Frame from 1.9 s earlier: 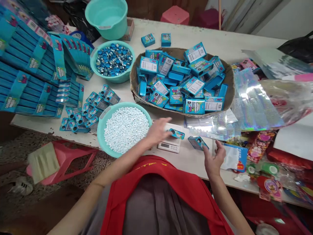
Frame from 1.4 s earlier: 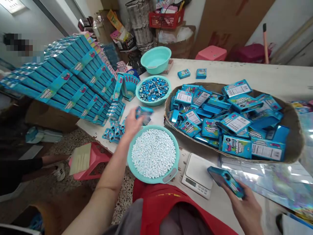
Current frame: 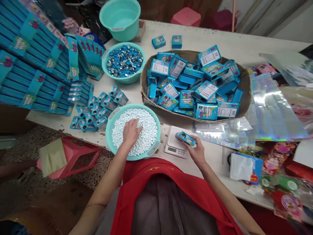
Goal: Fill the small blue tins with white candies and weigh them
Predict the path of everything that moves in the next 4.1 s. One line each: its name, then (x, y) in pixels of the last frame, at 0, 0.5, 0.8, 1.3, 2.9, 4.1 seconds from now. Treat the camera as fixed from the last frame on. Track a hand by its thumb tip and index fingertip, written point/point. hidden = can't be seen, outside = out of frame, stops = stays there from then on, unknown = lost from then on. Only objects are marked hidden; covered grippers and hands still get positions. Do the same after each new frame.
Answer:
small blue candy tin: (186, 139) (161, 129) (151, 128) (92, 88) hidden hidden
small blue candy tin: hidden hidden hidden hidden (126, 134) (136, 126)
left hand: (141, 126)/(140, 122) (133, 126)/(134, 124) (141, 125)/(147, 123) (93, 89)/(87, 82) (127, 124)/(123, 122) (115, 107)/(118, 114)
right hand: (184, 142)/(189, 136) (158, 134)/(161, 128) (148, 132)/(151, 127) (151, 89)/(158, 85) (120, 147)/(127, 121) (135, 131)/(134, 122)

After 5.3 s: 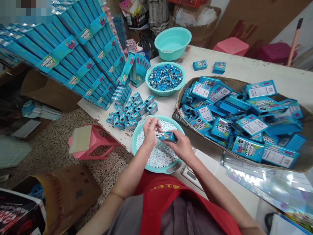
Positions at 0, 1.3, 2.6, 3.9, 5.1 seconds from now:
small blue candy tin: (167, 136) (175, 139) (168, 136) (169, 137) (219, 166)
left hand: (158, 117)/(160, 122) (159, 126)/(156, 129) (158, 115)/(156, 121) (161, 117)/(160, 122) (160, 130)/(157, 126)
right hand: (165, 140)/(166, 132) (174, 144)/(177, 137) (166, 140)/(168, 133) (166, 141)/(168, 135) (213, 168)/(219, 163)

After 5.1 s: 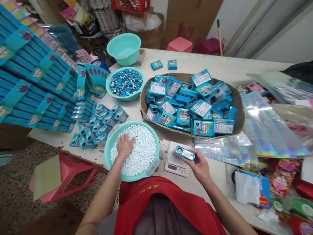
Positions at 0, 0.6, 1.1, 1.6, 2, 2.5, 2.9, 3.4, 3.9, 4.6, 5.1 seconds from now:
small blue candy tin: (166, 119) (166, 117) (181, 120) (159, 142) (143, 142) (135, 147) (134, 145) (134, 143) (134, 144) (136, 144) (144, 139)
left hand: (133, 137)/(130, 134) (136, 135)/(135, 139) (127, 135)/(128, 136) (126, 136)/(128, 137) (116, 133)/(118, 135) (115, 130)/(116, 134) (115, 128)/(118, 137) (117, 128)/(120, 132) (114, 128)/(121, 138) (112, 127)/(119, 129) (139, 138)/(139, 139)
right hand: (182, 157)/(186, 151) (160, 119)/(162, 111) (188, 112)/(184, 112) (161, 127)/(142, 134) (137, 147)/(142, 137) (129, 151)/(133, 142) (130, 148)/(133, 141) (130, 147)/(133, 140) (129, 149)/(132, 140) (132, 148)/(136, 140) (141, 144)/(145, 136)

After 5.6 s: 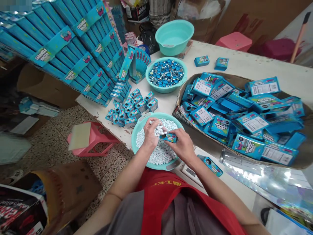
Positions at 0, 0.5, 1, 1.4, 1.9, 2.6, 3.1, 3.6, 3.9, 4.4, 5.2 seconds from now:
small blue candy tin: (211, 166) (211, 166) (211, 166) (211, 166) (211, 166) (211, 166) (213, 165) (191, 143) (191, 144) (201, 146) (213, 164)
small blue candy tin: (168, 138) (169, 135) (170, 133) (170, 135) (179, 136) (253, 192) (245, 193) stops
left hand: (159, 119)/(156, 122) (160, 117)/(157, 118) (160, 118)/(155, 117) (160, 113)/(160, 123) (155, 113)/(154, 123) (155, 122)/(155, 125) (169, 129)/(168, 129) (173, 124)/(179, 127) (173, 126)/(177, 128) (178, 127)/(178, 131) (167, 128)/(167, 127)
right hand: (166, 140)/(169, 134) (164, 139)/(168, 132) (164, 137)/(168, 131) (164, 137)/(167, 131) (173, 139)/(177, 131) (252, 189)/(264, 193) (213, 170)/(223, 166) (190, 145)/(193, 141) (189, 146)/(192, 141) (202, 153)/(206, 148) (227, 175)/(229, 167)

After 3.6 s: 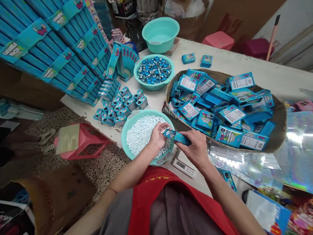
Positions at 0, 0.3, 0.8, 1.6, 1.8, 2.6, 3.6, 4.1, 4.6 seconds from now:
small blue candy tin: (176, 136) (177, 137) (186, 139) (199, 155) (199, 155) (194, 148) (151, 99) (149, 101) (149, 101)
small blue candy tin: (227, 179) (227, 179) (227, 179) (227, 179) (227, 179) (227, 179) (225, 172) (199, 153) (199, 153)
left hand: (161, 120)/(167, 123) (161, 121)/(165, 124) (165, 123)/(165, 127) (156, 124)/(155, 124) (155, 125)/(155, 124) (161, 129)/(163, 128) (153, 100)/(151, 96) (157, 128)/(154, 130) (144, 115)/(144, 120)
right hand: (176, 139)/(179, 135) (175, 140)/(178, 135) (188, 145)/(192, 140) (211, 164)/(213, 157) (213, 166)/(212, 158) (194, 152)/(197, 147) (225, 174)/(229, 173) (215, 160)/(219, 155) (221, 166)/(218, 163)

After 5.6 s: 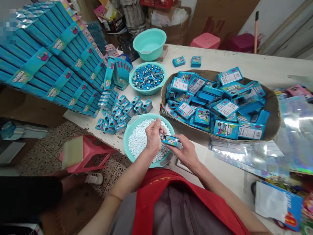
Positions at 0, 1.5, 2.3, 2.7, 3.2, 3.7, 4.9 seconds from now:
small blue candy tin: (171, 141) (201, 153) (187, 142) (176, 140) (201, 153) (199, 154) (181, 143)
left hand: (160, 118)/(162, 130) (147, 127)/(145, 126) (158, 123)/(166, 125) (162, 126)/(165, 129) (151, 129)/(149, 126) (148, 129)/(147, 127) (165, 130)/(170, 132)
right hand: (168, 145)/(170, 139) (229, 162)/(225, 154) (184, 145)/(190, 140) (171, 144)/(176, 138) (201, 156)/(206, 152) (226, 159)/(221, 153) (179, 146)/(183, 142)

